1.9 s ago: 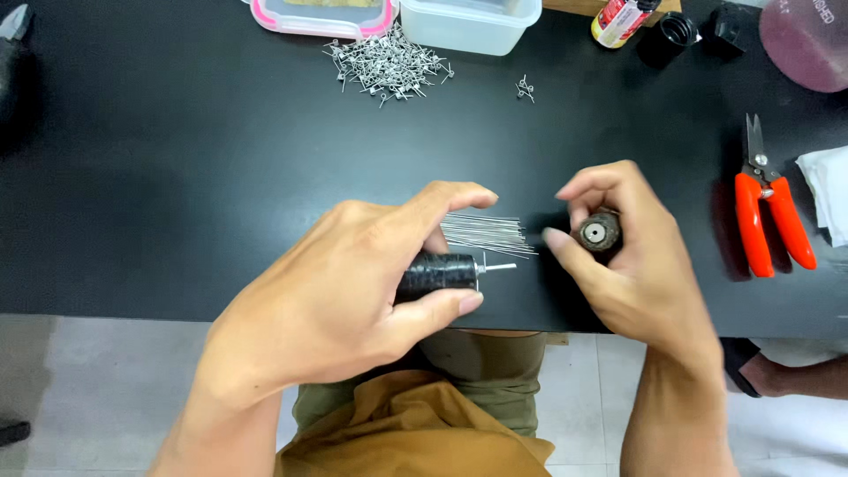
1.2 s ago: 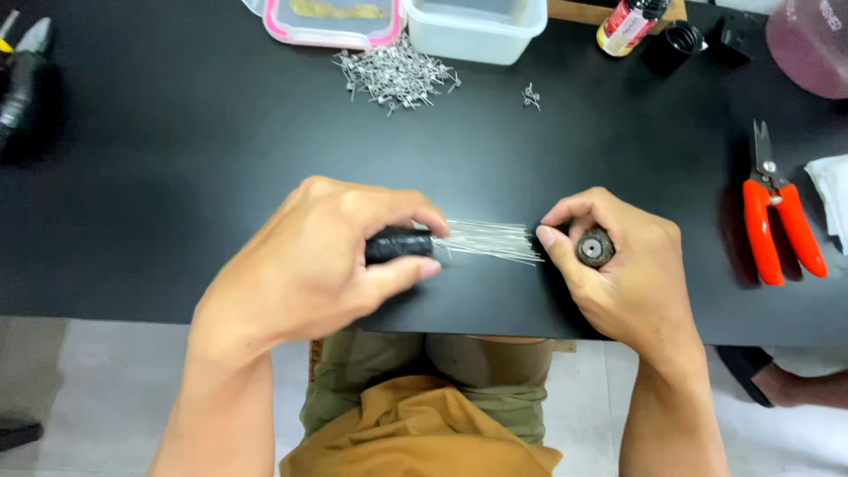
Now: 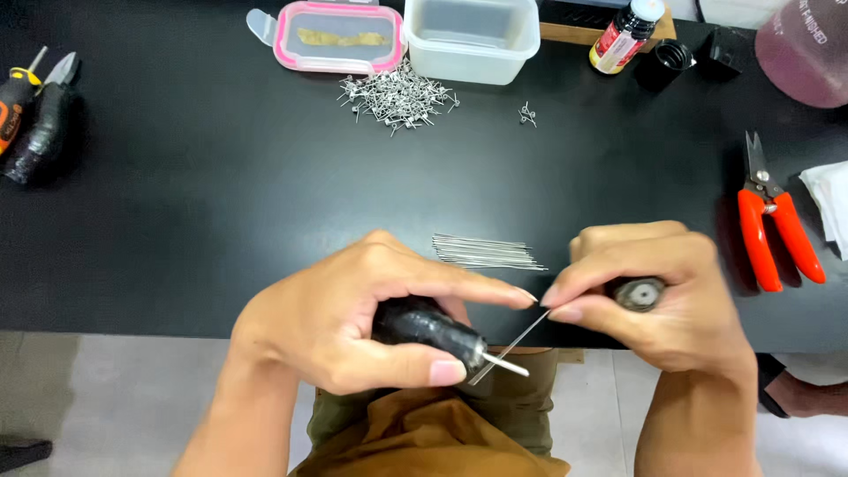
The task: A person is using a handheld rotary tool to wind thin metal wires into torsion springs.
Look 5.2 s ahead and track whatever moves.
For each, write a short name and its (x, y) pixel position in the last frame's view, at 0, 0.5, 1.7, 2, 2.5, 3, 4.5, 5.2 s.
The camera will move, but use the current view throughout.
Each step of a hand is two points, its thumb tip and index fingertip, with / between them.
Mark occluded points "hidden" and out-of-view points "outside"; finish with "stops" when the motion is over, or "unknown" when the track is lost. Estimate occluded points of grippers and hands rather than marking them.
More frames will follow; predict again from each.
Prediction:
black taped mandrel tool with metal pin: (431, 333) (437, 340) (439, 334) (447, 291) (451, 292) (480, 311) (479, 294) (449, 300)
worn gray cylindrical winding tool: (639, 293) (622, 291) (600, 280) (567, 300) (542, 297) (552, 308) (534, 282) (587, 276)
thin metal wire: (511, 346) (504, 341) (505, 321) (502, 259) (497, 265) (518, 351) (495, 289) (491, 293)
left hand: (460, 370)/(522, 301) (470, 388)/(520, 326) (477, 377)/(510, 329) (497, 334)/(510, 267) (499, 323)/(504, 270) (499, 344)/(524, 261) (476, 316)/(505, 268) (484, 340)/(495, 222)
right hand: (549, 304)/(552, 304) (537, 299)/(541, 299) (541, 310)/(554, 233) (562, 321)/(588, 278) (539, 328)/(557, 300) (584, 267)/(558, 330) (579, 231)/(549, 315) (573, 306)/(607, 252)

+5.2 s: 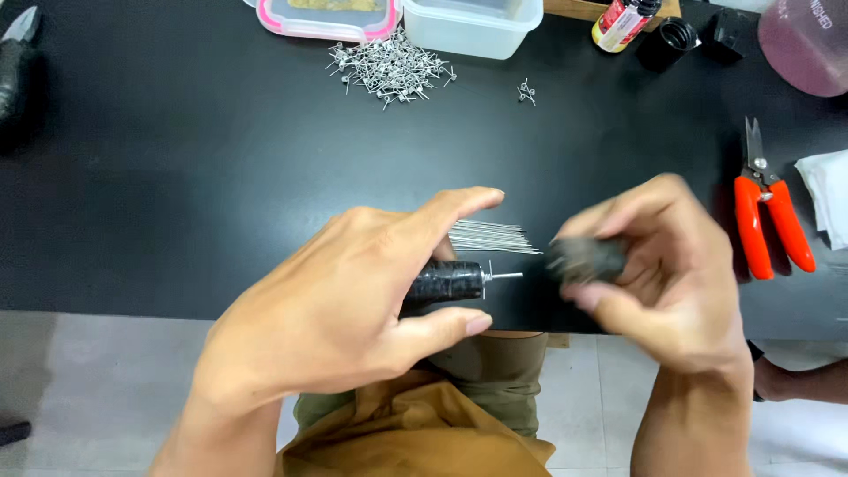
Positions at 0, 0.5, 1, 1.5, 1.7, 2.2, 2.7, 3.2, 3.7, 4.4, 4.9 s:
black taped mandrel tool with metal pin: (444, 282) (435, 271) (378, 186) (377, 231) (378, 234) (432, 323) (436, 323) (436, 322) (444, 281) (449, 282) (490, 303)
worn gray cylindrical winding tool: (587, 260) (598, 241) (592, 246) (585, 249) (616, 243) (633, 276) (630, 278) (616, 268) (571, 291) (542, 287) (551, 290)
thin metal wire: (489, 276) (479, 271) (418, 174) hidden hidden hidden hidden hidden hidden hidden hidden
thin metal wire: hidden hidden hidden hidden (488, 216) (506, 324) (506, 323) (508, 319) (503, 250) (492, 256) (534, 336)
left hand: (480, 324)/(494, 200) (471, 293)/(470, 270) (388, 208)/(410, 164) (407, 252)/(437, 142) (415, 264)/(446, 199) (466, 370)/(528, 297) (468, 374)/(520, 312) (472, 366)/(515, 324) (493, 316)/(508, 258) (493, 311)/(496, 260) (503, 325)/(522, 269)
right hand: (572, 291)/(609, 235) (549, 223)/(559, 223) (539, 229)/(537, 216) (525, 232)/(522, 241) (539, 223)/(539, 230) (542, 278)/(544, 282) (540, 278)/(543, 281) (538, 296)/(551, 244) (544, 324)/(598, 264) (535, 318)/(576, 276) (597, 264)/(538, 231)

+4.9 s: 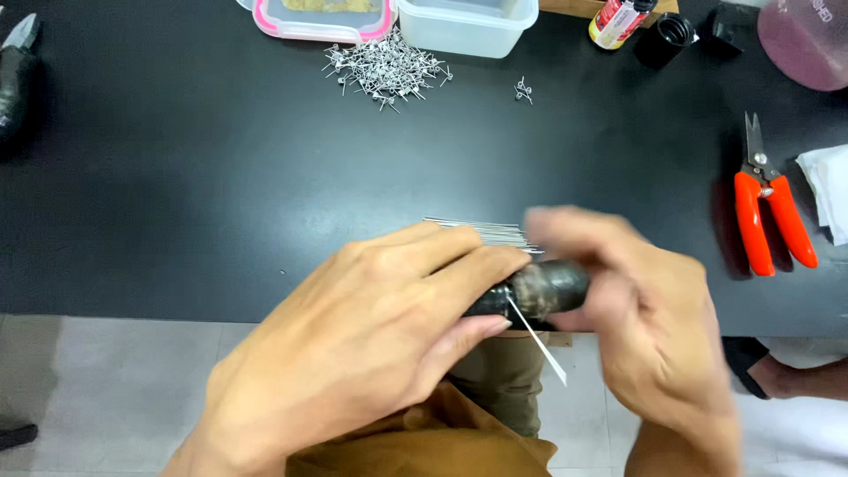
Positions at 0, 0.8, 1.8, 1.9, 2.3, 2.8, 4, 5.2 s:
black taped mandrel tool with metal pin: (488, 301) (473, 274) (461, 276) (457, 276) (436, 273) (413, 256) (406, 287) (426, 319)
worn gray cylindrical winding tool: (550, 288) (535, 261) (522, 268) (529, 262) (603, 232) (594, 233) (655, 256) (613, 269)
thin metal wire: (533, 334) (500, 295) (485, 273) (487, 274) (480, 267) (458, 254) hidden hidden
thin metal wire: hidden hidden hidden hidden hidden hidden (522, 298) (497, 318)
left hand: (500, 323)/(520, 266) (487, 297)/(498, 258) (457, 308)/(502, 169) (474, 307)/(495, 193) (470, 299)/(487, 203) (445, 280)/(453, 247) (442, 321)/(496, 261) (459, 365)/(505, 316)
right hand: (595, 261)/(537, 229) (532, 306)/(533, 243) (551, 230)/(568, 298) (530, 278)/(527, 267) (552, 221)/(563, 205) (541, 218)/(552, 211) (563, 260)/(569, 264) (528, 279)/(532, 282)

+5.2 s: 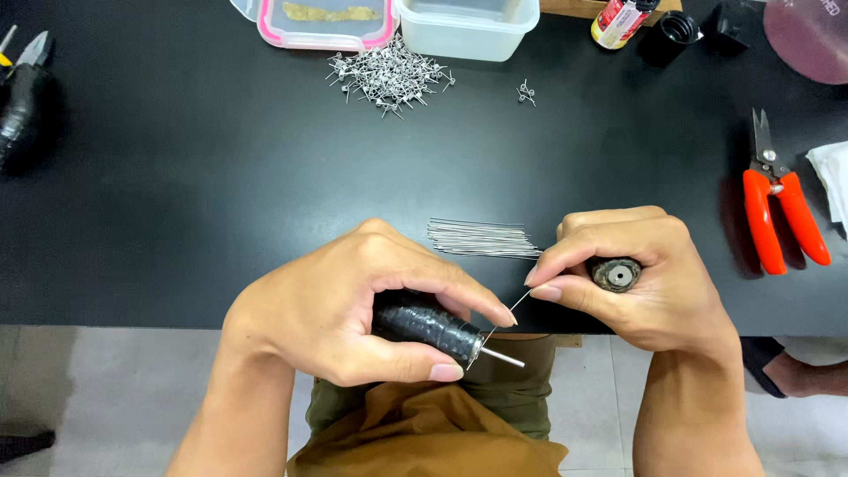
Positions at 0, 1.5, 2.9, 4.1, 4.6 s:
black taped mandrel tool with metal pin: (428, 327) (436, 280) (476, 284) (471, 285) (445, 287)
worn gray cylindrical winding tool: (615, 273) (565, 286) (537, 275) (527, 274) (611, 234)
thin metal wire: (500, 325) (490, 249) (503, 280) (493, 281) (490, 281)
left hand: (462, 372)/(506, 323) (488, 310)/(499, 256) (483, 311)/(531, 176) (467, 312)/(509, 178) (479, 315)/(492, 212)
right hand: (530, 284)/(534, 287) (536, 316)/(586, 276) (566, 247)/(541, 292) (552, 225)/(571, 307) (567, 236)/(579, 201)

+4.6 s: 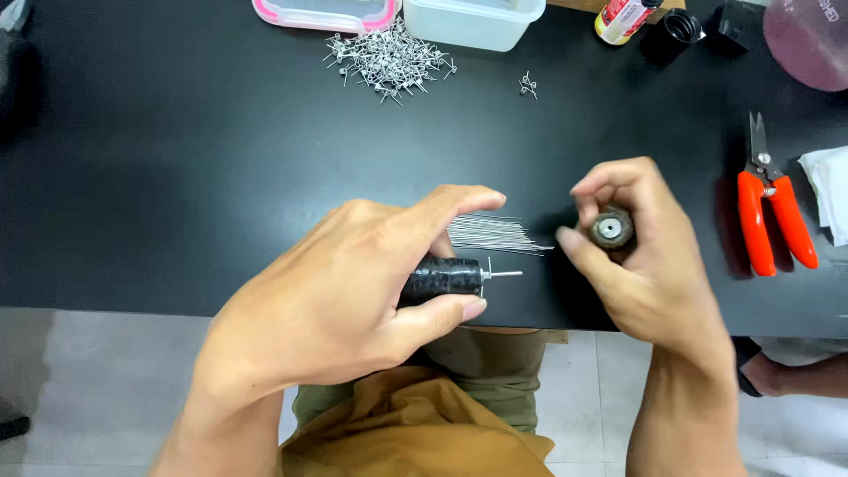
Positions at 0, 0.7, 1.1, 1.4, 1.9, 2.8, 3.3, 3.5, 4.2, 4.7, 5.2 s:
black taped mandrel tool with metal pin: (443, 278) (388, 225) (345, 192) (368, 215) (370, 229) (419, 306) (430, 317) (428, 317) (431, 314) (437, 270) (441, 274)
worn gray cylindrical winding tool: (611, 229) (595, 239) (582, 250) (597, 244) (578, 248) (641, 266) (623, 266) (622, 265) (606, 264) (570, 281) (539, 281)
thin metal wire: (489, 273) (435, 225) hidden hidden hidden hidden hidden hidden hidden hidden hidden
thin metal wire: hidden hidden hidden hidden hidden (503, 316) (499, 321) (499, 320) (505, 305) (499, 238) (488, 250)
left hand: (477, 308)/(494, 202) (418, 245)/(426, 218) (373, 211)/(374, 71) (403, 240)/(429, 134) (408, 258)/(439, 180) (454, 350)/(514, 286) (460, 371)/(517, 310) (461, 370)/(510, 319) (469, 359)/(509, 317) (488, 305)/(500, 250) (489, 309)/(497, 252)
right hand: (566, 230)/(580, 195) (547, 221)/(545, 220) (514, 243)/(518, 231) (532, 226)/(527, 234) (512, 248)/(517, 221) (543, 280)/(548, 280) (530, 274)/(536, 277) (528, 276)/(536, 275) (537, 294)/(547, 232) (539, 313)/(590, 270) (535, 314)/(575, 271)

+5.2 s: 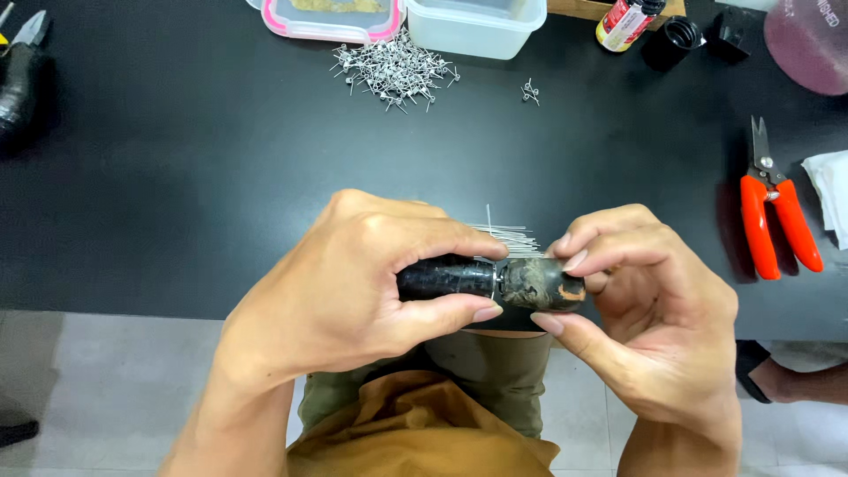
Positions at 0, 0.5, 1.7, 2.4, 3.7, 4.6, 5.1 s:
black taped mandrel tool with metal pin: (448, 278) (488, 294) (477, 278) (470, 281) (327, 149) (265, 202) (494, 329)
worn gray cylindrical winding tool: (543, 285) (550, 281) (537, 265) (539, 271) (618, 248) (588, 256) (560, 317)
thin metal wire: (493, 254) (532, 331) (511, 291) (500, 276) hidden hidden hidden
left hand: (495, 312)/(502, 256) (499, 313)/(517, 266) (486, 306)/(511, 192) (488, 311)/(505, 214) (345, 159)/(367, 67) (296, 199)/(300, 231) (541, 345)/(498, 345)
right hand: (540, 317)/(579, 275) (572, 307)/(549, 215) (536, 294)/(528, 247) (539, 285)/(537, 276) (564, 231)/(574, 240) (529, 239)/(529, 217) (512, 327)/(550, 176)

